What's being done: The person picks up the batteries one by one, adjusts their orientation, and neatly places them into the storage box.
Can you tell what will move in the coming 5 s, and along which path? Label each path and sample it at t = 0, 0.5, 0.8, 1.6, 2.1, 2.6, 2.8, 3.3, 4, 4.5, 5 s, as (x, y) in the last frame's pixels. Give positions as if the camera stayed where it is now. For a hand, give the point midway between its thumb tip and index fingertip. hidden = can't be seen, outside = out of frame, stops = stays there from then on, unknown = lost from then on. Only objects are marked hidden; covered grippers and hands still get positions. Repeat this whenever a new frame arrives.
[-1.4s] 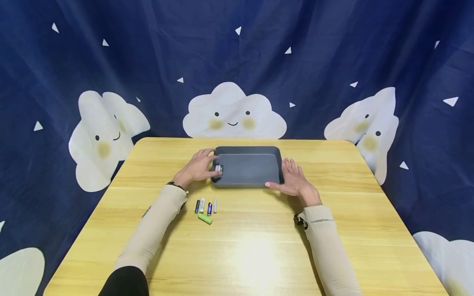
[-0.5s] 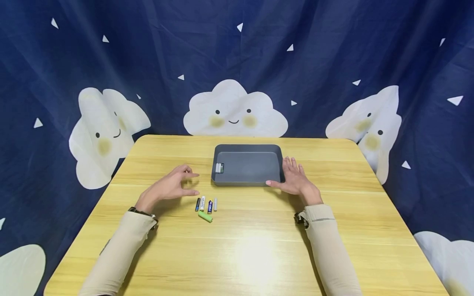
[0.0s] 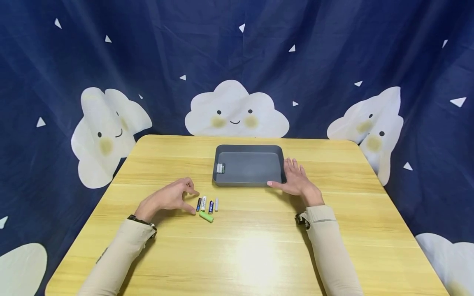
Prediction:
black battery: (199, 204) (199, 204) (200, 203) (196, 200) (194, 184) (201, 172) (204, 170) (209, 165) (220, 162) (224, 164) (225, 166)
left hand: (196, 205) (196, 208) (197, 208) (194, 203) (192, 188) (199, 175) (202, 172) (207, 167) (217, 164) (222, 167) (224, 169)

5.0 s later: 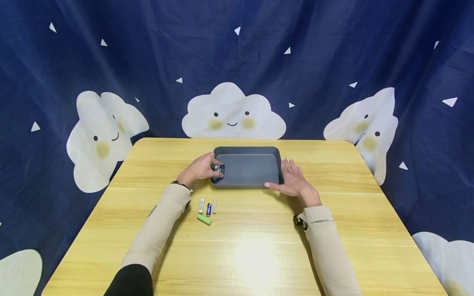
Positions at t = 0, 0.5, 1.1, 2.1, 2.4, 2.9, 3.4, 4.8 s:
left hand: (221, 171) (221, 171) (221, 171) (220, 172) (220, 172) (210, 168) (198, 183) (200, 208)

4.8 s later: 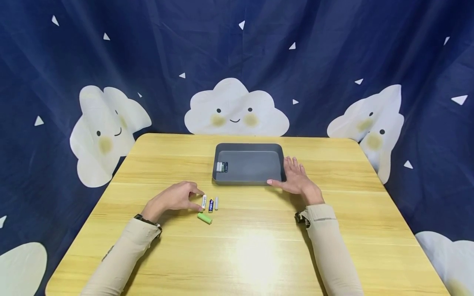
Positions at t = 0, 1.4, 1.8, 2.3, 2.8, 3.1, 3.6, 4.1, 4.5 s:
white battery: (204, 201) (201, 188) (203, 179) (206, 172) (212, 166) (215, 163) (220, 162) (226, 163) (229, 164)
left hand: (202, 204) (198, 191) (201, 182) (205, 174) (210, 168) (213, 164) (219, 163) (224, 165) (226, 166)

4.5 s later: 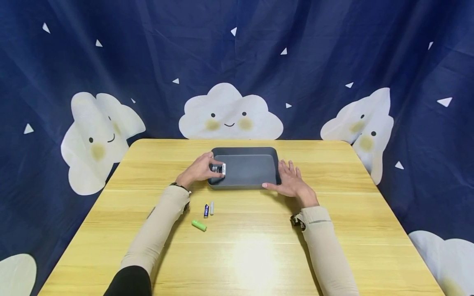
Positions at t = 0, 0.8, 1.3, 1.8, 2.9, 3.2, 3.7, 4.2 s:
left hand: (221, 171) (221, 172) (222, 172) (218, 168) (202, 202) (205, 207) (211, 211) (209, 216)

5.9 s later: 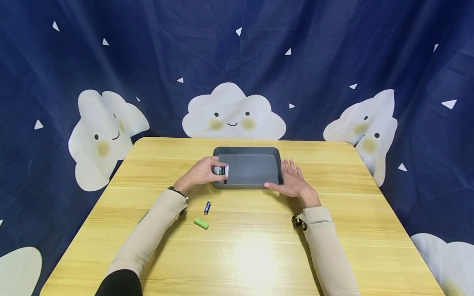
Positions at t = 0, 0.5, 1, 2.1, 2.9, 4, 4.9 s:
left hand: (226, 173) (228, 170) (230, 170) (230, 171) (224, 168) (192, 202) (196, 229)

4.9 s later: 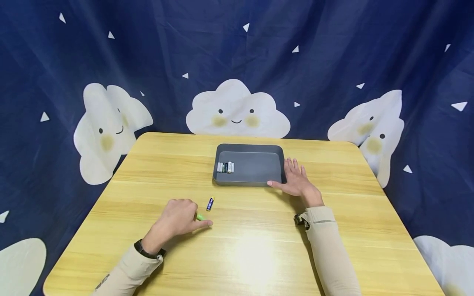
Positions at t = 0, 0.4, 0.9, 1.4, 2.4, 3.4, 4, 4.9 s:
green battery: (203, 219) (203, 219) (203, 217) (204, 216) (210, 190) (224, 168) (231, 163) (235, 166)
left hand: (198, 225) (200, 226) (200, 224) (200, 222) (209, 192) (222, 170) (229, 165) (233, 168)

